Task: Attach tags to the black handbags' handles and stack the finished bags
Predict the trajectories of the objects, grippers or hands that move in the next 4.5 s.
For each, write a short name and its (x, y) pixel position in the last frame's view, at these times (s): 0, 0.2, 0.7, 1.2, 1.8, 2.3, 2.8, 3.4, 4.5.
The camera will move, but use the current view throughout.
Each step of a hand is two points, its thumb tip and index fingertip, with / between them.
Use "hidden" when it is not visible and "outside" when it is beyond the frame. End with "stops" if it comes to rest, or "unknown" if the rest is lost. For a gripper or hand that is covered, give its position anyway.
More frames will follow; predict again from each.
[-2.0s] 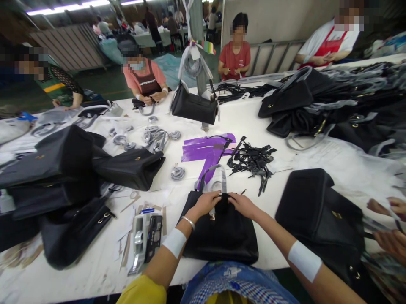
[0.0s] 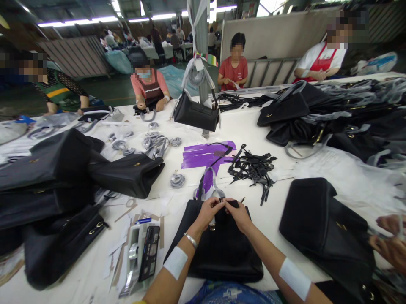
left hand: (223, 203)/(223, 205) (222, 199)/(223, 201) (224, 198)/(224, 196) (225, 200)/(224, 199) (223, 204)/(223, 203) (224, 206)/(225, 208) (224, 207)/(223, 209) (221, 205)/(222, 203) (221, 208)/(222, 206)
right hand: (224, 201)/(223, 200) (227, 202)/(225, 196) (230, 201)/(226, 199) (229, 201)/(227, 199) (227, 204)/(224, 204) (227, 206)/(223, 201) (226, 208)/(224, 204) (226, 206)/(225, 204) (229, 209)/(225, 204)

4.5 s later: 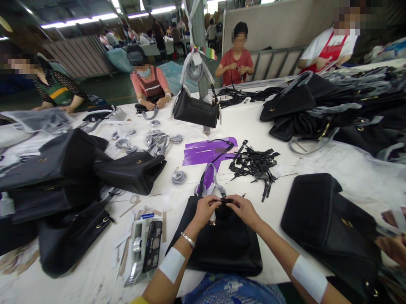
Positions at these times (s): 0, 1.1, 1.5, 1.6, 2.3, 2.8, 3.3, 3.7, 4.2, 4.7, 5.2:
black strap tag with gold ring: (223, 201) (223, 201) (224, 202) (224, 202) (231, 219) (223, 230) (228, 216) (229, 213) (229, 214) (229, 215) (227, 218)
white wrapping strip: hidden hidden hidden hidden hidden hidden (199, 212) (213, 228) (213, 227) (212, 226) (214, 231)
left hand: (221, 204)/(222, 202) (222, 205)/(222, 202) (220, 203)/(219, 202) (218, 204)/(218, 203) (234, 239)/(237, 237) (184, 200)/(182, 197) (202, 208)/(201, 203) (217, 227)/(217, 219) (218, 225)/(216, 217) (217, 224)/(215, 217) (224, 224)/(221, 217)
right hand: (228, 205)/(225, 200) (226, 202)/(226, 199) (231, 201)/(231, 203) (234, 200)/(234, 200) (229, 207)/(228, 208) (224, 219)/(221, 219) (230, 214)/(228, 211) (233, 209)/(232, 207) (232, 210)/(231, 211) (232, 211)/(232, 213) (229, 213)/(227, 214)

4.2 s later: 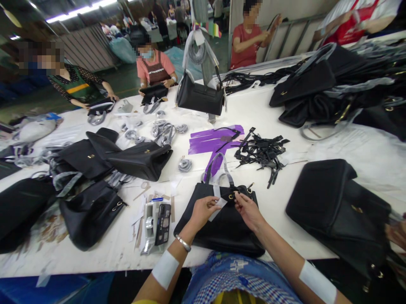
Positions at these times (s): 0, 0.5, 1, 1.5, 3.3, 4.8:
white wrapping strip: (217, 209) (217, 208) (217, 213) (220, 212) (226, 197) (227, 193)
right hand: (236, 194)/(235, 195) (236, 194)/(235, 197) (232, 196)/(231, 198) (230, 199)/(227, 199) (234, 190)/(231, 192) (230, 192)/(229, 194)

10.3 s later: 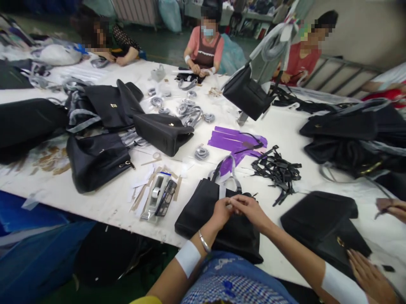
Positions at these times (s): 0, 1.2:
black strap tag with gold ring: (230, 205) (240, 207)
right hand: (230, 201)/(229, 205) (241, 206)/(241, 211)

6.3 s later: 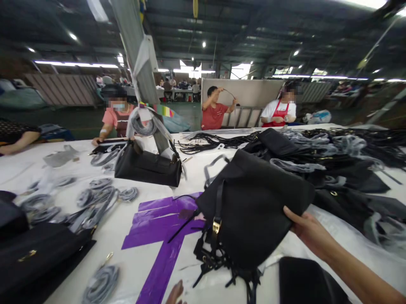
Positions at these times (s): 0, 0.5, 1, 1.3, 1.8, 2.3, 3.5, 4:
black handbag with gold clasp: (254, 211) outside outside outside outside outside outside outside
right hand: (283, 209)/(279, 203) outside outside unknown

